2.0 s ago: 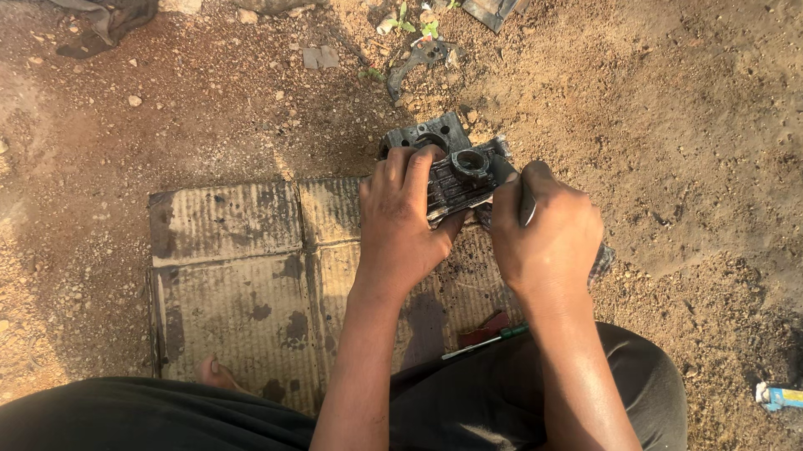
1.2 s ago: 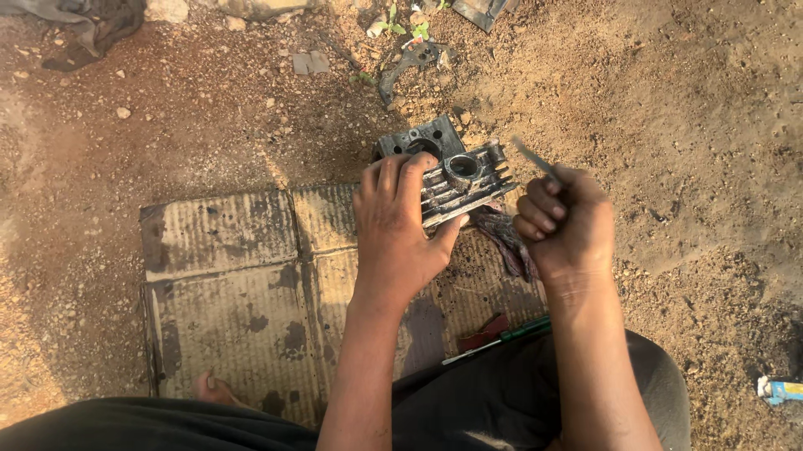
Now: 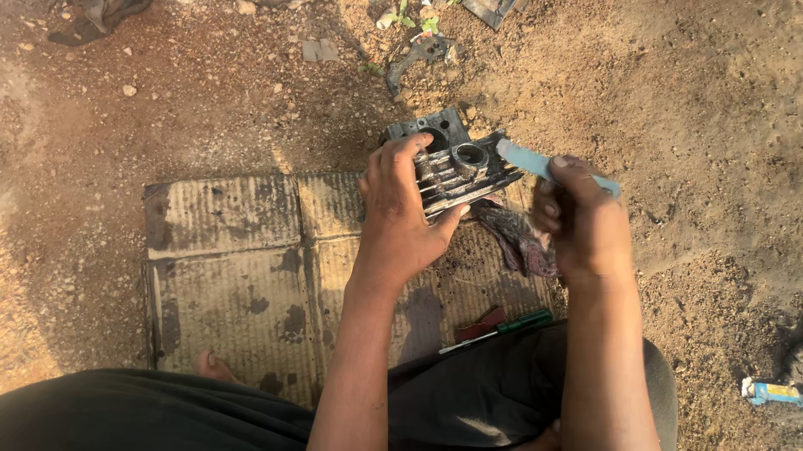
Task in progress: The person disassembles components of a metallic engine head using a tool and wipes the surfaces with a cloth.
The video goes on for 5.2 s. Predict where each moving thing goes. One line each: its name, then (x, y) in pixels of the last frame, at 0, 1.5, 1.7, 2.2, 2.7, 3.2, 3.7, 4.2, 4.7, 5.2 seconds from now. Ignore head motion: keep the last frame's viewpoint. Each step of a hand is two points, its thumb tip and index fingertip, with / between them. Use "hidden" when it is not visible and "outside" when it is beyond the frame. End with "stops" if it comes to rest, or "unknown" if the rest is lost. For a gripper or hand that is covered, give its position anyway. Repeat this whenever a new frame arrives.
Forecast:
finned metal engine cylinder head: (443, 165) (439, 152) (441, 152) (441, 151) (441, 149) (452, 158) (447, 161) (446, 165) (443, 167) (439, 166)
flat steel scraper blade: (555, 168) (464, 188) (467, 189) (466, 188) (462, 203) (455, 205) (463, 222) (463, 226) stops
left hand: (464, 211)/(427, 137) (448, 191)/(411, 127) (446, 195)/(416, 129) (449, 192)/(411, 128) (449, 195)/(412, 128) (425, 190)/(415, 135) (428, 164)/(432, 133) (426, 167)/(433, 138) (427, 168)/(431, 136) (424, 168)/(427, 135)
right hand: (558, 163)/(551, 177) (462, 196)/(450, 154) (470, 201)/(454, 156) (474, 198)/(469, 151) (455, 204)/(446, 165) (455, 206)/(445, 168) (469, 230)/(459, 182) (447, 242)/(459, 177) (441, 241)/(461, 177) (472, 221)/(473, 196)

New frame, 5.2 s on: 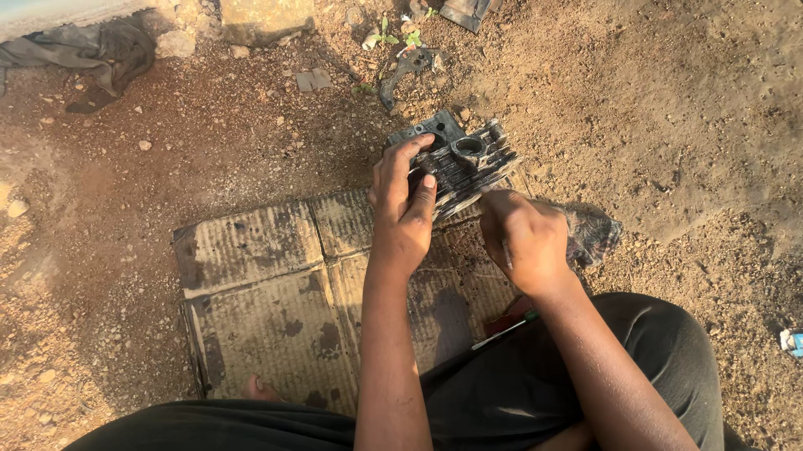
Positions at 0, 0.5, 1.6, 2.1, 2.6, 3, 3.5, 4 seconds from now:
flat steel scraper blade: (475, 225) (474, 225) (471, 215) (466, 222) (498, 207) (503, 225) (484, 252) (496, 218)
left hand: (433, 172)/(431, 140) (435, 174)/(435, 143) (467, 260)/(428, 254) (467, 237)/(457, 253) (499, 219)/(497, 215) (501, 214)/(508, 238) (498, 222)/(496, 249) (500, 209)/(504, 208)
right hand: (485, 216)/(483, 191) (474, 227)/(465, 188) (479, 215)/(465, 172) (504, 217)/(495, 199) (510, 198)/(502, 188) (510, 198)/(503, 183) (510, 212)/(505, 195) (523, 206)/(503, 207)

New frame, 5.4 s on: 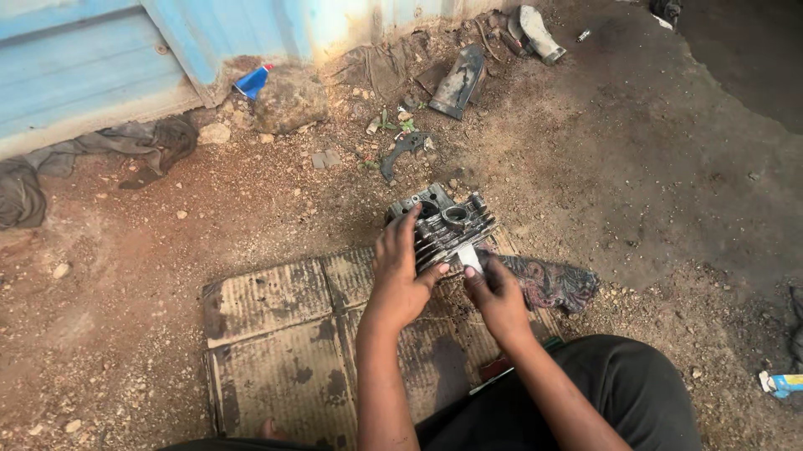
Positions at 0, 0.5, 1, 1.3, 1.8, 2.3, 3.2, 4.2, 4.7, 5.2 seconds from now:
finned metal engine cylinder head: (440, 227) (444, 227) (445, 227) (445, 225) (440, 222) (437, 211) (441, 208) (444, 209) (440, 210) (427, 225)
left hand: (449, 267)/(415, 202) (447, 266)/(417, 201) (447, 265)/(417, 202) (449, 264)/(418, 202) (442, 235)/(412, 211) (439, 231)/(411, 207) (438, 231)/(411, 207) (439, 234)/(412, 209) (438, 235)/(410, 210) (426, 224)/(392, 208)
right hand: (468, 271)/(467, 269) (478, 265)/(468, 284) (466, 262)/(458, 282) (485, 245)/(459, 261) (482, 244)/(463, 256) (483, 240)/(485, 243) (479, 235)/(491, 229) (498, 225)/(478, 210) (519, 226)/(495, 229) (494, 241)/(483, 237)

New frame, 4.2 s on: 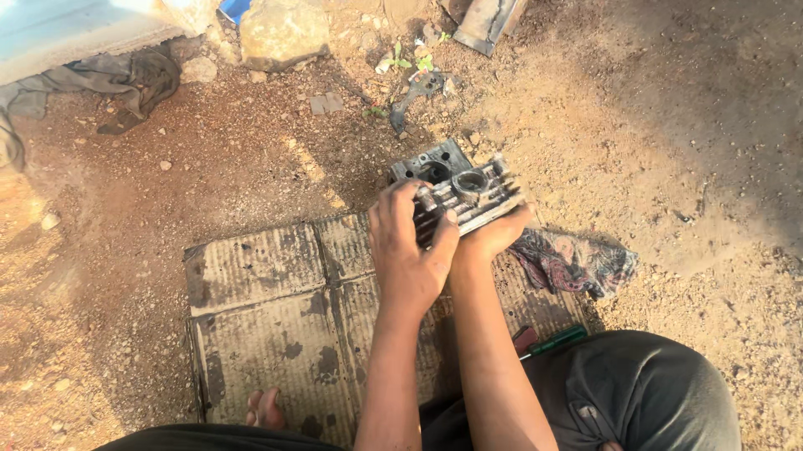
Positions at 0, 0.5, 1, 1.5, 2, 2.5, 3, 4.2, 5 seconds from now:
finned metal engine cylinder head: (454, 193) (450, 193) (439, 202) (439, 186) (444, 181) (447, 192) stops
flat steel scraper blade: hidden hidden (504, 228) (474, 240) (499, 204) (540, 230) (470, 261) (468, 255) (474, 238)
left hand: (451, 217)/(420, 184) (450, 217)/(417, 185) (437, 203)/(397, 179) (411, 157)/(385, 143) (393, 166)/(396, 165) (390, 209)/(398, 200) (396, 212)/(401, 202) stops
right hand: (529, 198)/(506, 179) (555, 200)/(525, 202) (523, 216)/(511, 210) (473, 244)/(473, 232) (504, 210)/(501, 193) (525, 230)/(533, 224) (467, 266)/(478, 261) (452, 250)/(466, 250) (462, 243)/(474, 240)

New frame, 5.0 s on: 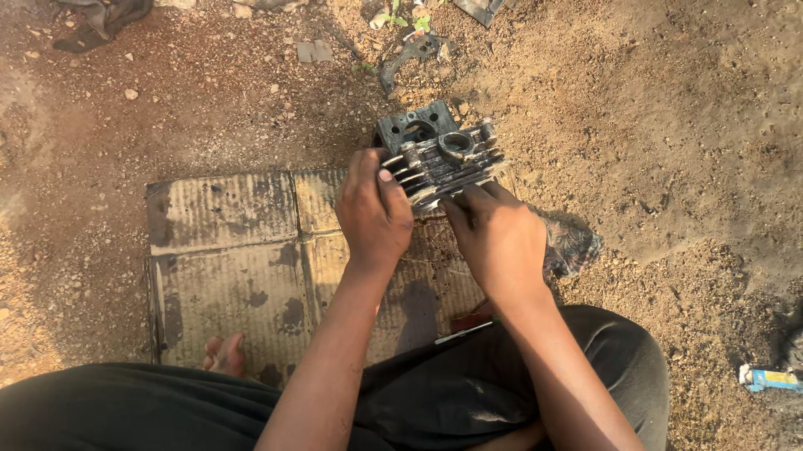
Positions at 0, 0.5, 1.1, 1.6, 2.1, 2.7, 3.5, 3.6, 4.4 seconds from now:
flat steel scraper blade: (459, 204) hidden hidden (453, 207) (453, 209) (438, 219) (444, 203) (444, 202) (435, 220)
right hand: (446, 208)/(459, 207) (440, 222)/(445, 215) (452, 210)/(459, 206) (459, 224)/(456, 202) (452, 217)/(451, 201) (439, 207)/(443, 228) (443, 198)/(445, 218) (446, 195)/(446, 214) (437, 199)/(442, 232)

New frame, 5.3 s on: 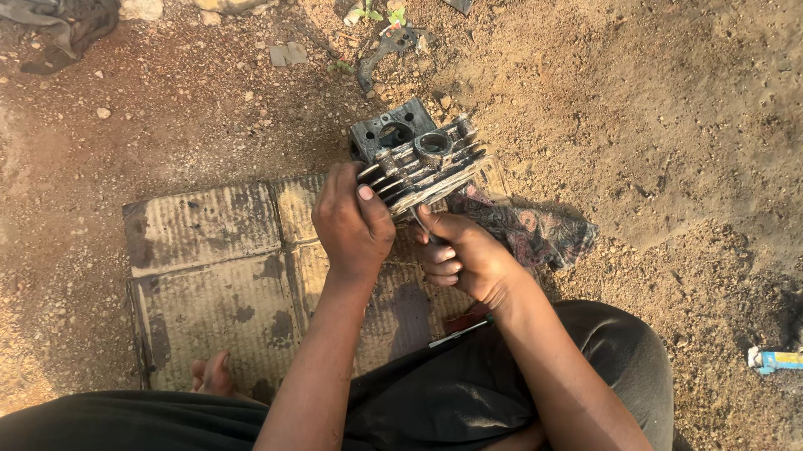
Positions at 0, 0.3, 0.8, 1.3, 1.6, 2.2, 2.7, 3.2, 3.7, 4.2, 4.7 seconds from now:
finned metal engine cylinder head: (417, 155) (416, 158) (413, 161) (420, 163) (417, 163) (421, 163) (419, 158) (419, 156) (422, 160) (418, 163) (423, 171)
flat steel scraper blade: (424, 227) (425, 225) (446, 226) (418, 244) (426, 236) (414, 259) (430, 231) (431, 214) (612, 144) (522, 189) (462, 238)
dirty dark red patterned cloth: (528, 232) (528, 232) (528, 232) (528, 232) (528, 232) (528, 232) (528, 232) (528, 232) (528, 232) (516, 228) (449, 267)
left hand: (362, 180)/(368, 170) (361, 181)/(367, 174) (361, 184)/(365, 175) (364, 185)/(367, 173) (361, 183)/(363, 168) (360, 179)/(365, 168) (359, 176)/(363, 165) (367, 175)/(368, 169) (363, 174)/(366, 168) (363, 176)/(365, 169) (435, 192)/(434, 167)
right hand: (424, 206)/(428, 241) (427, 207)/(425, 233) (430, 214)/(441, 237) (421, 226)/(427, 253) (427, 236)/(421, 248) (390, 267)/(416, 262) (407, 230)/(433, 225) (420, 215)/(436, 237) (578, 148)/(584, 155) (515, 200)/(517, 197) (443, 248)/(462, 233)

